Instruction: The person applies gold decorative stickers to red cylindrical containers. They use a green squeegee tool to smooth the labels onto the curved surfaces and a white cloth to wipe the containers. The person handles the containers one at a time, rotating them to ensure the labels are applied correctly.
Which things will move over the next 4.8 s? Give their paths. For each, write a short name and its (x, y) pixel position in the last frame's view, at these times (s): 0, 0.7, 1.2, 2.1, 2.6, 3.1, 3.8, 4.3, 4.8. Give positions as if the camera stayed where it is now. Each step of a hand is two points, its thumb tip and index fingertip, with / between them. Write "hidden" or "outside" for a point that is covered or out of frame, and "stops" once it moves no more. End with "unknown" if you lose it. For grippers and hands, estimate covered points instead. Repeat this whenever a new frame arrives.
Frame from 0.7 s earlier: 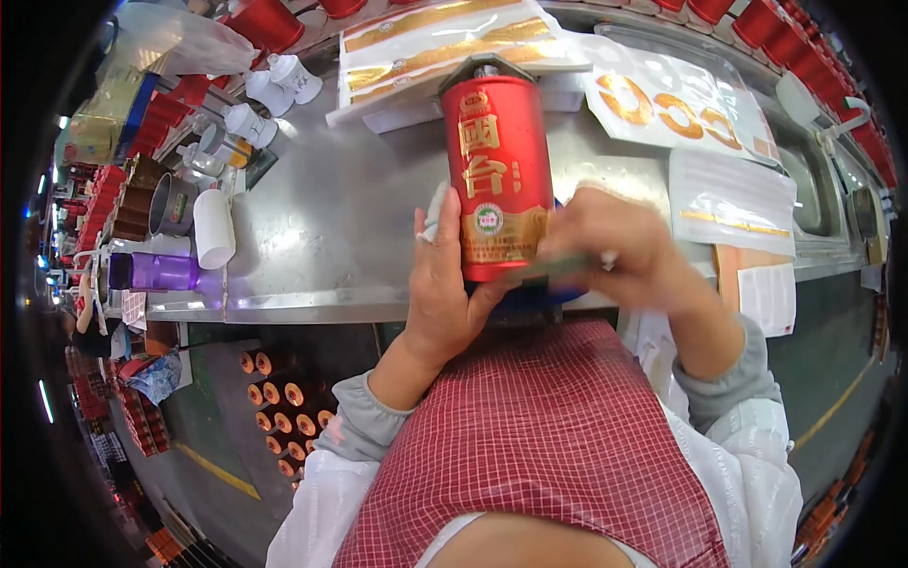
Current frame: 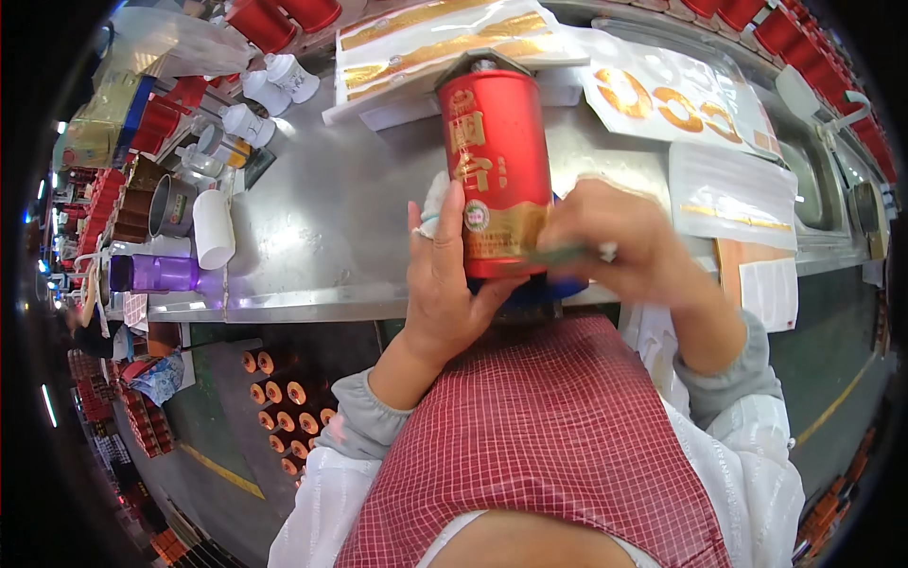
green squeegee: (565, 256) (524, 190) (552, 169) (562, 155) (534, 143) (548, 226) (541, 279) (560, 229) (560, 172)
right hand: (555, 253)/(552, 234) (532, 231)/(543, 205) (550, 225)/(552, 204) (554, 217)/(552, 193) (529, 205)/(528, 184) (552, 222)/(554, 199) (548, 239)/(550, 220) (552, 246)/(549, 224) (552, 226)/(551, 205)

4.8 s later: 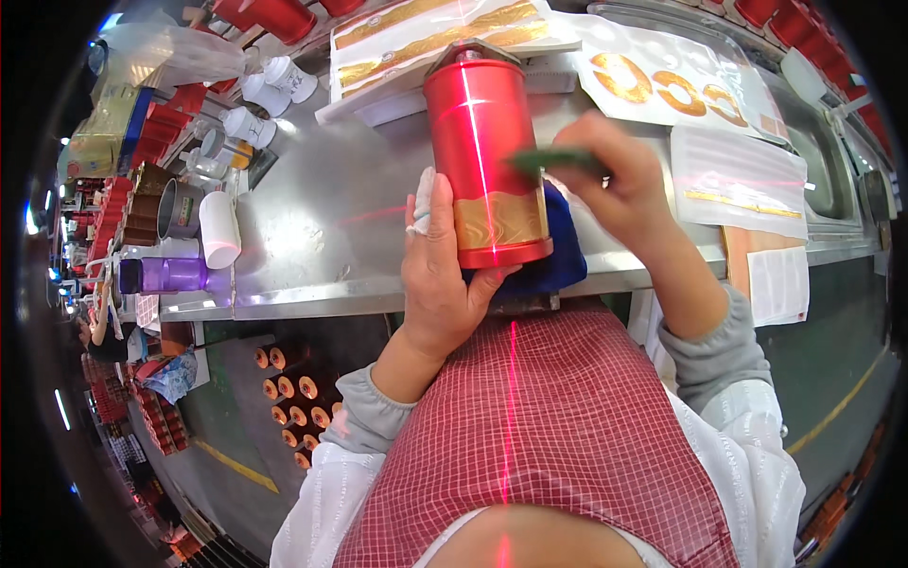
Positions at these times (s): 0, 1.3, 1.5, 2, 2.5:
green squeegee: (553, 160) (547, 243) (544, 172) (545, 179) (549, 235)
right hand: (546, 216)/(544, 195) (540, 221)/(539, 201) (545, 194)/(542, 169) (546, 206)/(549, 182) (537, 219)/(535, 197)

